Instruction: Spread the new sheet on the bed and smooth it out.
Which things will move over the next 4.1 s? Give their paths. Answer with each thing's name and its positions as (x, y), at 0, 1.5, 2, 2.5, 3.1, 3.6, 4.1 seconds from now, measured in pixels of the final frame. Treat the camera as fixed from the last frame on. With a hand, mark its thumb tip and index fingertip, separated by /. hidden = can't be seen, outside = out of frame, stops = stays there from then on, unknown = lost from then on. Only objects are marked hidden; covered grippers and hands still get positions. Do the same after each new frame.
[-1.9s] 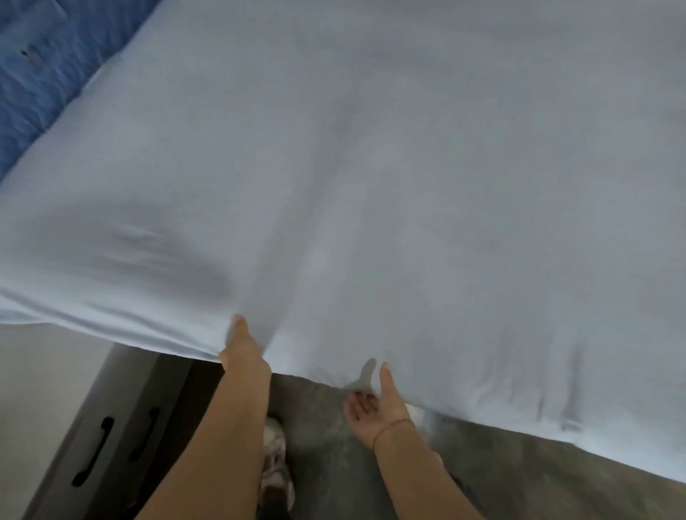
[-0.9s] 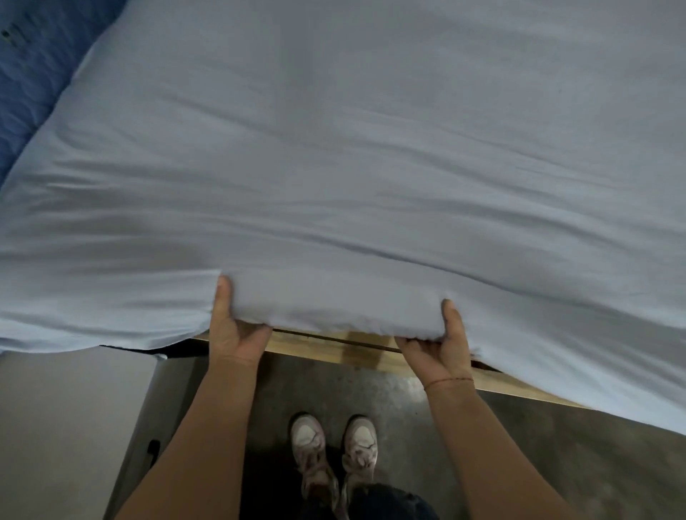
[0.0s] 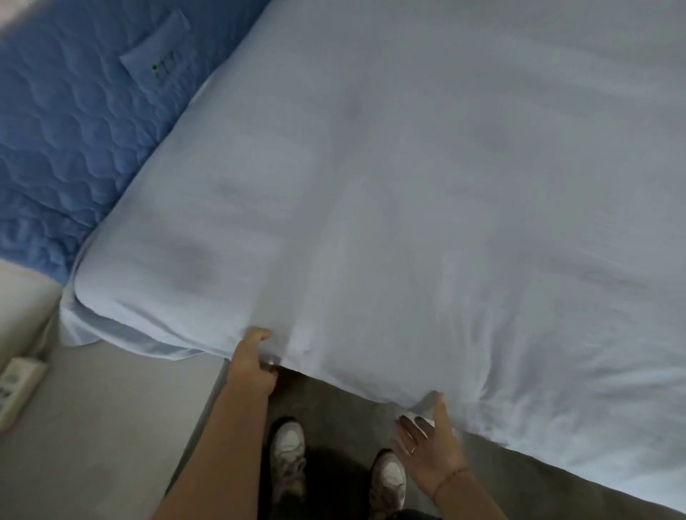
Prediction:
light gray-blue bed sheet: (450, 204) (304, 184) (272, 171) (258, 170) (218, 167) (254, 185) (265, 177)
left hand: (275, 334)/(274, 335) (130, 297)/(127, 272) (88, 271)/(83, 261) (102, 246)/(92, 261) (41, 260)/(93, 249) (70, 284)/(130, 286) (166, 252)/(140, 238)
right hand: (437, 376)/(403, 406) (264, 332)/(266, 318) (191, 312)/(206, 343) (205, 286)/(228, 284) (202, 288)/(216, 279) (204, 302)/(231, 317) (211, 287)/(223, 317)

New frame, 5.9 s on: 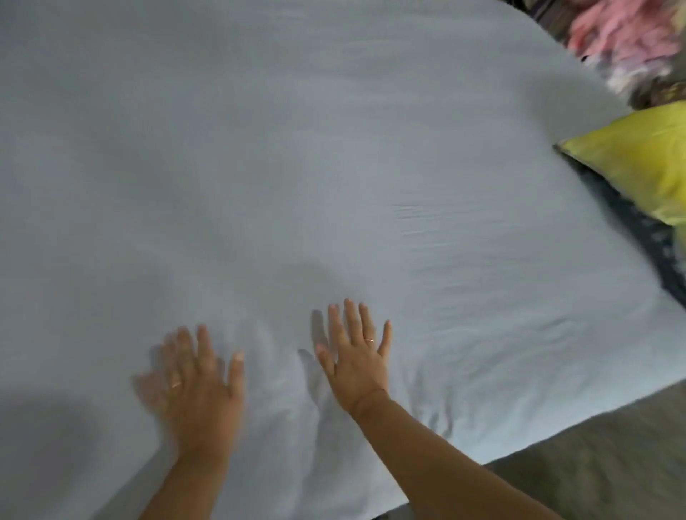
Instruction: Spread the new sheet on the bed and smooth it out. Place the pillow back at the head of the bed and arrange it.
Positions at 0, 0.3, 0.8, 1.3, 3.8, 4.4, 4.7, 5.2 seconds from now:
light gray-blue bed sheet: hidden (357, 199) (462, 178) (484, 148) (314, 100) stops
yellow pillow: (648, 166) (648, 166) (648, 166) (648, 166) outside outside outside outside

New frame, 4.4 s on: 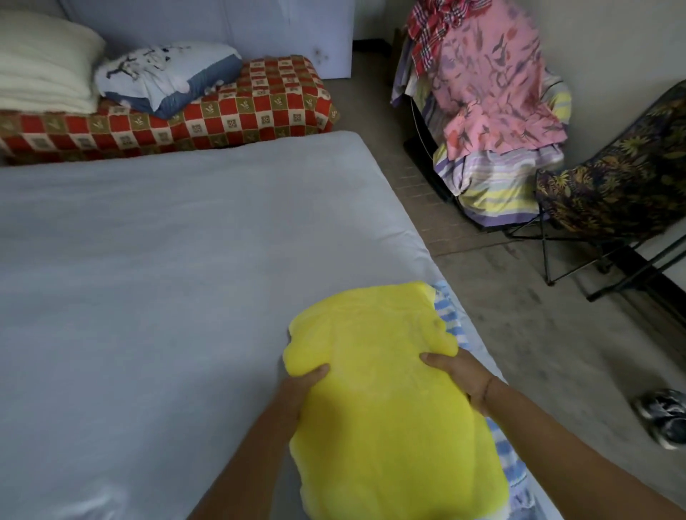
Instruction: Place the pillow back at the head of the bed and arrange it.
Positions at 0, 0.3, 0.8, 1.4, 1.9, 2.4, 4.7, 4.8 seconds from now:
yellow pillow: (384, 402) (267, 446) outside outside outside outside outside outside
left hand: (336, 364)/(321, 364) (199, 413)/(202, 405) outside outside outside outside outside outside
right hand: (420, 354)/(417, 346) (304, 389)/(316, 365) outside outside outside outside outside outside

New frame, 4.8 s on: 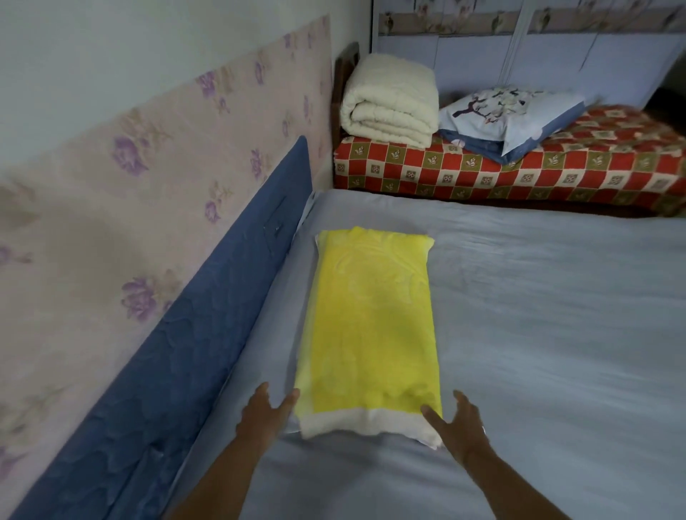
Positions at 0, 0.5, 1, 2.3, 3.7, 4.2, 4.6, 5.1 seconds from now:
left hand: (298, 387)/(263, 385) (382, 466)/(319, 395) unknown
right hand: (418, 406)/(454, 391) (524, 488)/(587, 434) unknown

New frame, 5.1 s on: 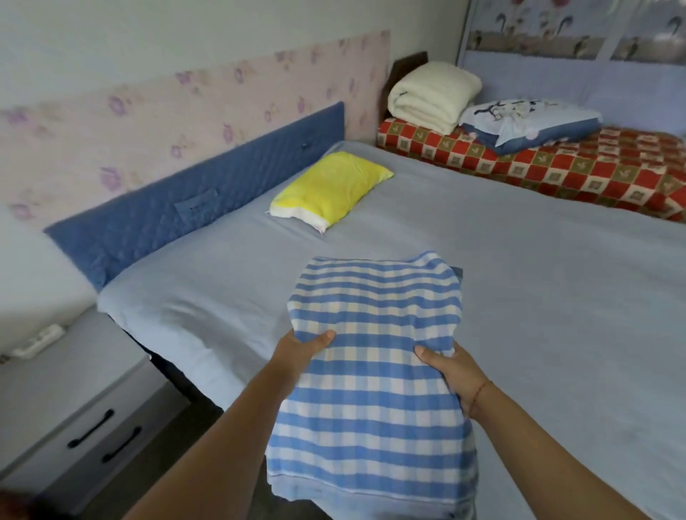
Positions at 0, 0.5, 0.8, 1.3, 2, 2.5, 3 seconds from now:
blue and white checkered pillow: (373, 377) (254, 309) (212, 276) (210, 247) (236, 252) (232, 254) (225, 253)
left hand: (337, 332)/(326, 328) (213, 262)/(212, 272) (180, 230)/(173, 232) (191, 201)/(182, 201) (212, 227)/(206, 229) (199, 244)/(204, 257) (197, 248)/(196, 231)
right hand: (415, 349)/(414, 332) (272, 272)/(288, 271) (225, 248)/(245, 250) (223, 228)/(237, 231) (240, 245)/(268, 259) (217, 267)/(233, 275) (208, 265)/(242, 264)

